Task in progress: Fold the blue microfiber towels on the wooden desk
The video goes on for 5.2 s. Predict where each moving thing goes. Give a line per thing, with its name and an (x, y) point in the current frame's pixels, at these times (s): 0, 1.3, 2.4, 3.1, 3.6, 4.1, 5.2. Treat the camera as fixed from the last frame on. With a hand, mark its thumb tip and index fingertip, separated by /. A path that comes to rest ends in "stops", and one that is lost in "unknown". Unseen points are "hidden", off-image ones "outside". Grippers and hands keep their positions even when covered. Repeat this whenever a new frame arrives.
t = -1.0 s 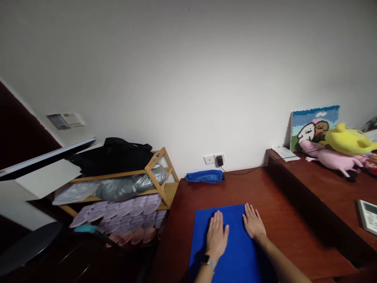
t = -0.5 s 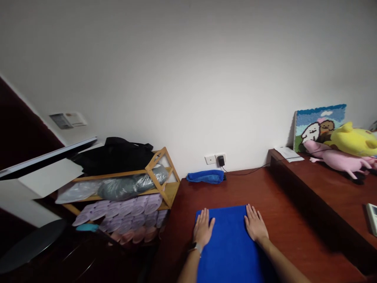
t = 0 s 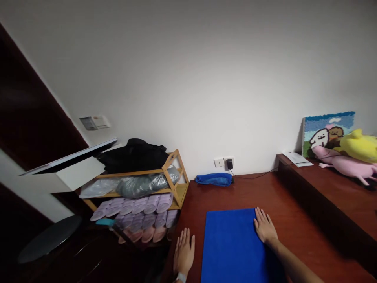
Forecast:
dark blue microfiber towel: (236, 245) (269, 221) (268, 187) stops
light blue microfiber towel: (213, 180) (213, 180) (213, 180) (213, 180) (212, 181) (209, 188) (239, 251)
left hand: (191, 238)/(188, 228) (190, 236)/(188, 228) (189, 238)/(188, 229) (189, 240)/(188, 230) (189, 241)/(188, 231) (189, 239)/(189, 229) (220, 250)/(217, 250)
right hand: (255, 219)/(255, 209) (261, 234)/(262, 219) (259, 201)/(260, 193) (228, 192)/(226, 191) (221, 188)/(218, 185) (215, 172)/(212, 171) outside

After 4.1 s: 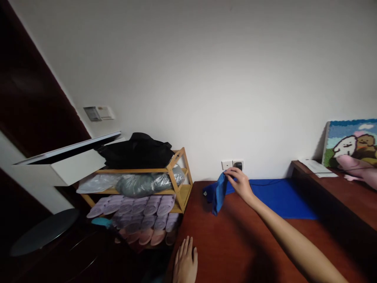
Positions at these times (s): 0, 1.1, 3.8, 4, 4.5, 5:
light blue microfiber towel: (219, 193) (256, 278) hidden (260, 276) (259, 272) (260, 266)
left hand: (193, 249)/(192, 236) (232, 271)/(227, 270) unknown
right hand: (228, 176)/(224, 174) outside unknown

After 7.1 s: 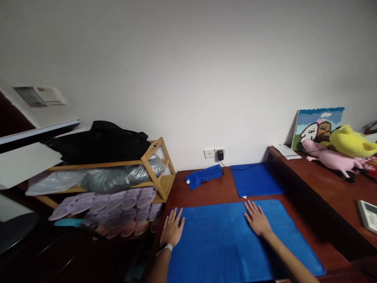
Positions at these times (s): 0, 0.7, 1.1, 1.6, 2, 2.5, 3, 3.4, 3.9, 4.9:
right hand: (245, 214)/(245, 203) (239, 220)/(241, 207) (254, 226)/(257, 213) (279, 226)/(284, 215) (227, 253)/(229, 231) (292, 249)/(290, 233) (283, 227)/(284, 214) (271, 211)/(272, 201) stops

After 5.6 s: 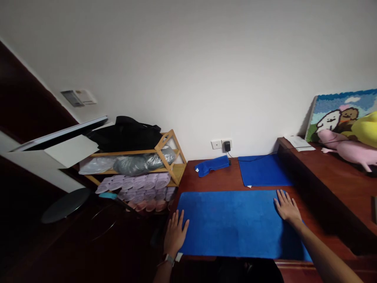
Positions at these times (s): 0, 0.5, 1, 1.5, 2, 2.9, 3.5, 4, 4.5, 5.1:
light blue microfiber towel: (234, 222) (234, 222) (234, 222) (234, 222) (234, 222) (234, 222) (234, 222) (232, 220) (233, 222) (209, 225)
left hand: (187, 220)/(182, 210) (194, 222)/(192, 210) (194, 222)/(192, 210) (194, 222)/(192, 210) (193, 222)/(192, 210) (194, 220)/(194, 210) (315, 256)/(320, 252) (309, 259)/(308, 248) (285, 243)/(282, 242) (171, 252)/(174, 258)
right hand: (275, 199)/(278, 191) (240, 231)/(241, 215) (293, 235)/(289, 218) (265, 216)/(267, 203) (255, 197)/(257, 188) (283, 194)/(280, 188) (283, 194)/(280, 188) (285, 192)/(281, 190) (277, 180)/(276, 183) (195, 183)/(190, 183)

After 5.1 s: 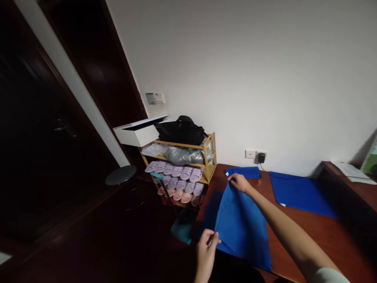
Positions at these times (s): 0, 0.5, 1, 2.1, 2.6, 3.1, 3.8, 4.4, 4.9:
light blue microfiber towel: (242, 225) (231, 229) (233, 223) (231, 227) (231, 227) (230, 222) (265, 249) (298, 253) (257, 222)
left hand: (217, 231)/(216, 239) (198, 238)/(200, 239) unknown
right hand: (232, 182)/(227, 180) (214, 193)/(210, 194) (233, 182)/(232, 181) (211, 192)/(212, 194) (213, 193)/(212, 193) (227, 185)/(227, 185) (328, 206)/(313, 200) outside (278, 187)/(276, 188)

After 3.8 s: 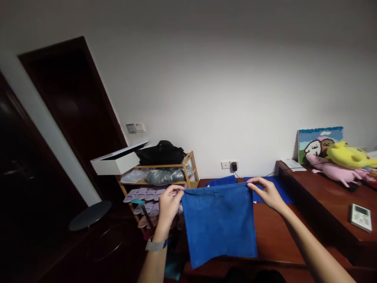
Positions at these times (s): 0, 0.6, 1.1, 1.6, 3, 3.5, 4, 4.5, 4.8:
light blue microfiber towel: (220, 222) (233, 210) (231, 217) (231, 227) (229, 224) stops
left hand: (183, 191)/(183, 190) (197, 204)/(195, 200) (213, 191)/(213, 190) (222, 221)/(221, 213) (226, 235)/(223, 224) (242, 212)/(241, 206) (218, 209)/(216, 202) (234, 210)/(233, 202) (241, 214)/(240, 207)
right hand: (249, 184)/(248, 184) (276, 203)/(275, 202) (245, 188)/(245, 189) (235, 233)/(237, 222) (244, 212)/(247, 205) stops

